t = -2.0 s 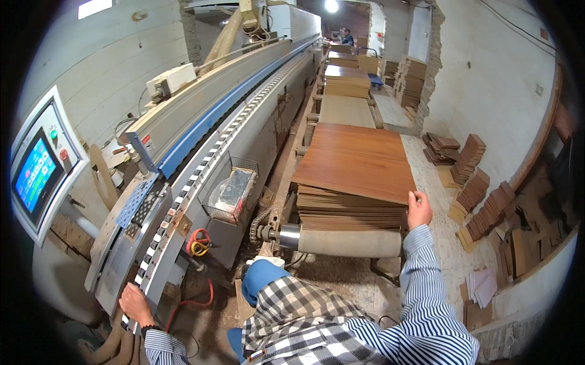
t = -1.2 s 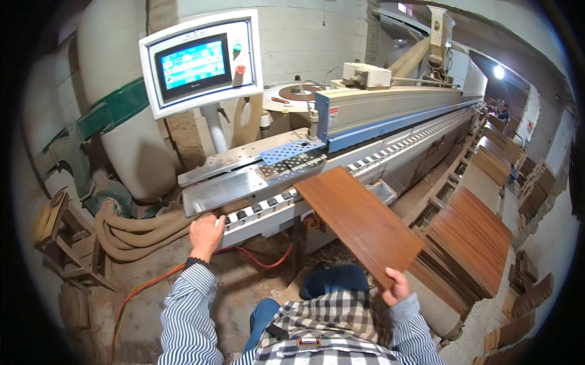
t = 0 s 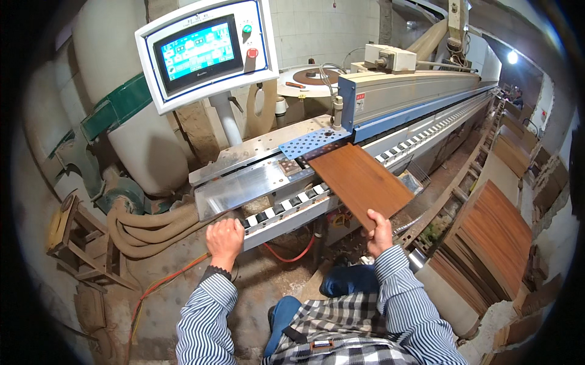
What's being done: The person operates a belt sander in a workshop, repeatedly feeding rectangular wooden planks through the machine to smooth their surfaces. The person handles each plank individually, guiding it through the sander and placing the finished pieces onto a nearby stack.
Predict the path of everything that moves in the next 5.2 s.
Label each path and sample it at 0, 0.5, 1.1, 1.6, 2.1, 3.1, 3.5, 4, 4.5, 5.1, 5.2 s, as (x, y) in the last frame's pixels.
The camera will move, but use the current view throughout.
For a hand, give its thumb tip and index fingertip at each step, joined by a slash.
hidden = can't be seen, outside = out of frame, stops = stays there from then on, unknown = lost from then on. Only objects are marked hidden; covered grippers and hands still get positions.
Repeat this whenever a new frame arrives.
reddish-brown wooden plank: (359, 182) (430, 165) hidden hidden hidden hidden hidden hidden hidden (479, 100) (479, 100)
left hand: (237, 221)/(233, 229) (268, 230)/(256, 236) (183, 334)/(184, 329) (148, 353)/(151, 350) (118, 363)/outside (83, 334)/(88, 339) (78, 327)/(83, 332) (88, 318)/(94, 322) (117, 324)/(122, 324) (178, 259)/(185, 251) (208, 248)/(214, 239)
right hand: (371, 211)/(369, 211) (429, 196)/(423, 196) (225, 218)/(220, 216) (140, 267)/(144, 262) (49, 272)/(50, 274) unknown

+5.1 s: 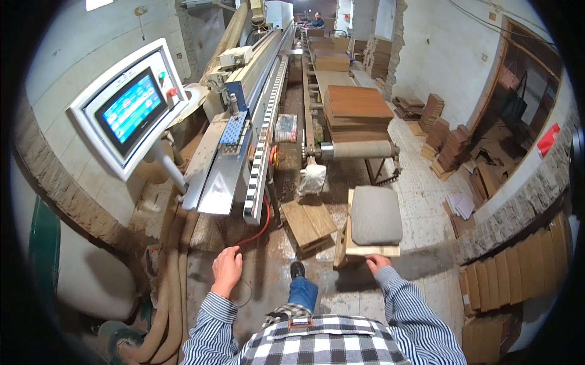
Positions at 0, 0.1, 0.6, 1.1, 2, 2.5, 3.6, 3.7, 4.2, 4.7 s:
reddish-brown wooden plank: (359, 108) (359, 108) (359, 108) (359, 108) (362, 114) (281, 137) (290, 110) (295, 105) (320, 78) (320, 78)
reddish-brown wooden plank: hidden hidden hidden hidden hidden (358, 105) (358, 105) (358, 105) (357, 114) (364, 116)
left hand: (240, 256)/(236, 248) (247, 224)/(243, 216) (263, 185)/(248, 175) (258, 187)/(244, 178) (242, 179)/(240, 197) (242, 181)/(241, 198) (240, 181)/(239, 196) stops
right hand: (368, 261)/(368, 257) (356, 233)/(357, 229) (361, 151)/(361, 154) (398, 118)/(405, 124) (395, 129)/(389, 126) (305, 146)/(297, 150) (295, 138)/(295, 144) (298, 131)/(296, 139) (390, 115)/(396, 114) (405, 123)/(403, 125)

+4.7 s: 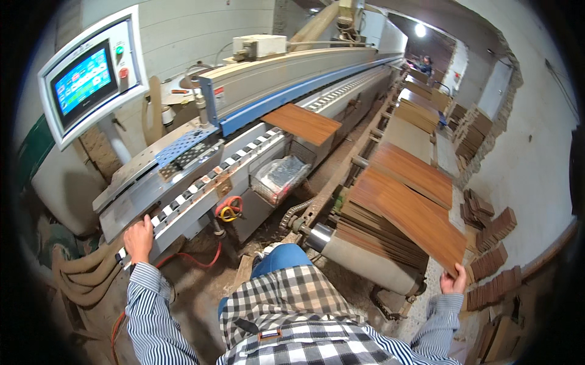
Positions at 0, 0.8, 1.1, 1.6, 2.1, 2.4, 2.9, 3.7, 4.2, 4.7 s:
reddish-brown wooden plank: (411, 217) (219, 197) (183, 204) (192, 199) (211, 186) (220, 182) (251, 163) (372, 76) stops
reddish-brown wooden plank: hidden (398, 209) (398, 209) (398, 209) (398, 209) (398, 209) (398, 209) (403, 209) (417, 230) (251, 201)
right hand: (459, 262)/(456, 262) (264, 235)/(257, 235) (208, 260)/(198, 257) (210, 256)/(204, 256) (229, 238)/(225, 239) (237, 230)/(233, 233) (270, 199)/(265, 210) (448, 238)/(443, 239) (446, 277)/(446, 269) (316, 235)/(309, 224)

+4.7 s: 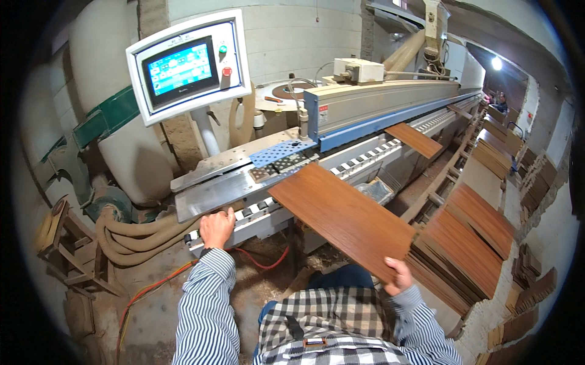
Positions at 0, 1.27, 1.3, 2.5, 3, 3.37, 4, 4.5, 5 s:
reddish-brown wooden plank: (346, 217) (296, 198) (297, 197) (450, 116) stops
reddish-brown wooden plank: (462, 250) (462, 250) (462, 250) (462, 250) (462, 252) (473, 274) (333, 214) (277, 204) (283, 201)
right hand: (388, 260)/(382, 249) (291, 254)/(286, 250) (293, 253)/(288, 249) (428, 236)/(427, 239) (495, 288)/(491, 290) (488, 324)/(487, 319) (377, 262)/(370, 249) (286, 259)/(279, 252) (286, 258)/(281, 251)

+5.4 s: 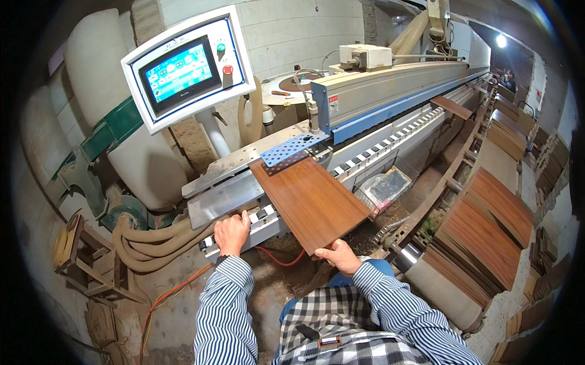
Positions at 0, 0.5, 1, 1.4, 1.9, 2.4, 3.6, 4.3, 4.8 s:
reddish-brown wooden plank: (311, 201) (339, 187) (445, 115) stops
reddish-brown wooden plank: (481, 241) (481, 241) (481, 241) (479, 242) (483, 248) (437, 222) (292, 209) (321, 199) (427, 159)
left hand: (245, 213)/(238, 225) (244, 213)/(238, 225) (243, 215)/(238, 223) (342, 246)/(405, 271) (343, 347)/outside (342, 272)/(352, 281) (230, 218)/(225, 224) (229, 218)/(222, 224) (228, 218)/(220, 223)
right hand: (317, 250)/(313, 242) (348, 228)/(343, 235) (437, 225)/(436, 223) (508, 276)/(511, 274) (515, 304)/(512, 302) (480, 275)/(475, 266) (299, 262)/(294, 257) (336, 239)/(331, 241) (390, 216)/(382, 221)

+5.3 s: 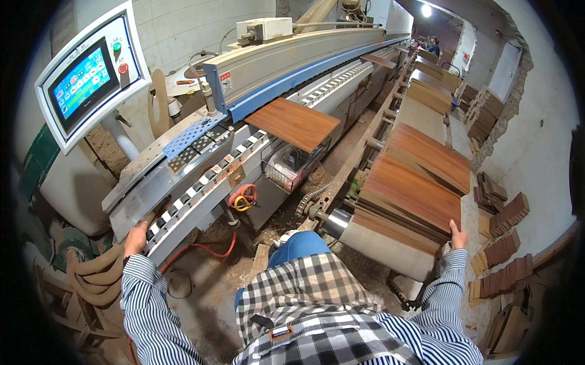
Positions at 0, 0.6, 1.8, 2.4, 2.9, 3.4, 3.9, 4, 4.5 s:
reddish-brown wooden plank: (411, 199) (426, 217) (202, 197) (215, 188) (234, 173) (268, 146) (296, 120) stops
reddish-brown wooden plank: hidden hidden (406, 196) (406, 196) (406, 196) (406, 196) (413, 195) (411, 195) (423, 211)
right hand: (456, 221)/(460, 218) (456, 254)/(453, 253) (222, 252)/(216, 244) (234, 237)/(231, 237) (252, 217)/(249, 220) (294, 180)/(289, 189) (452, 221)/(458, 221) (451, 222)/(452, 220) (457, 251)/(454, 251)

